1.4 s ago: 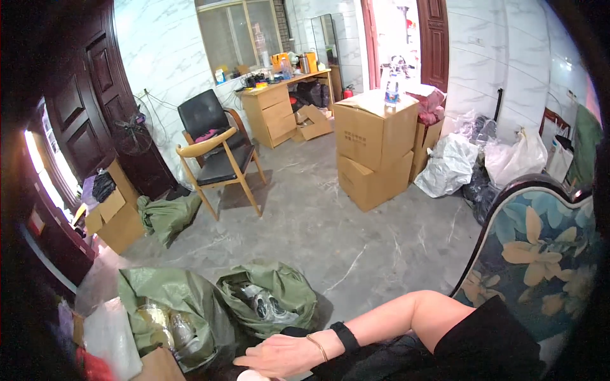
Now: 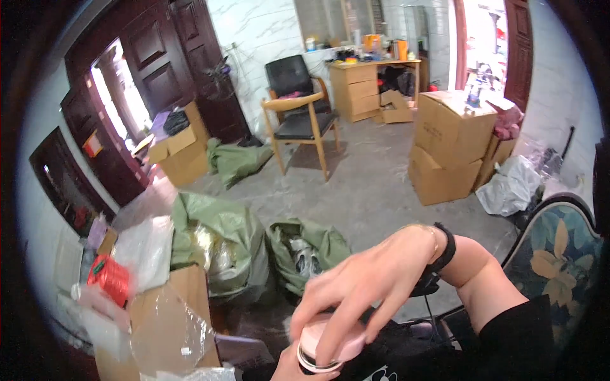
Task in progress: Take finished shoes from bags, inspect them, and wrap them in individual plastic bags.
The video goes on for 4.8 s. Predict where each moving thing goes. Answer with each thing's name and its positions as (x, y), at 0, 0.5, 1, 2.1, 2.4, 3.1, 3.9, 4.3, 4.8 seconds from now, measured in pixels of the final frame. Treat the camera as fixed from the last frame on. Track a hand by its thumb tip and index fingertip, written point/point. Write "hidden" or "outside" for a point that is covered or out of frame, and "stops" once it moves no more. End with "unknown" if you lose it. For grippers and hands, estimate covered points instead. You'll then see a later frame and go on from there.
pink thermos bottle: (319, 364) (324, 374) (327, 377) outside outside outside (261, 372) outside (313, 338)
pink thermos lid: (334, 337) (385, 244) (385, 247) (379, 250) (380, 250) (380, 253) (380, 254) (380, 258) (330, 314)
left hand: (342, 372)/(322, 332) outside/(314, 333) (344, 376)/(308, 354) outside outside outside outside outside (342, 355)/(302, 309)
right hand: (375, 345)/(327, 353) (408, 248)/(375, 218) (405, 250)/(375, 223) (399, 252)/(371, 227) (397, 251)/(370, 227) (398, 254)/(371, 230) (398, 254)/(371, 230) (400, 258)/(371, 232) (366, 335)/(317, 309)

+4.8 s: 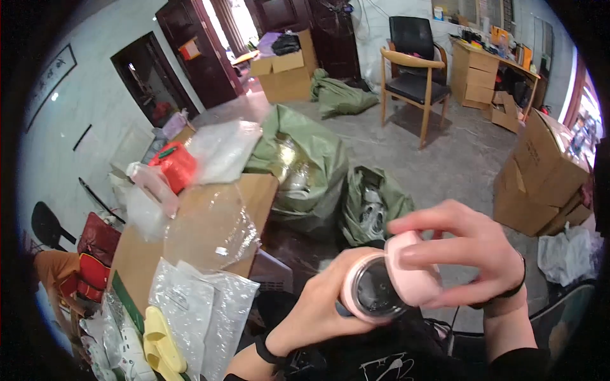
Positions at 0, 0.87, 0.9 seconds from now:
pink thermos bottle: (370, 288) (362, 277) (361, 277)
pink thermos lid: (413, 269) (364, 266) (362, 265)
left hand: (384, 318)/(377, 254) (371, 287)/(361, 254) (370, 287)/(360, 254)
right hand: (427, 306)/(409, 257) (370, 284)/(360, 252) (370, 288)/(355, 256)

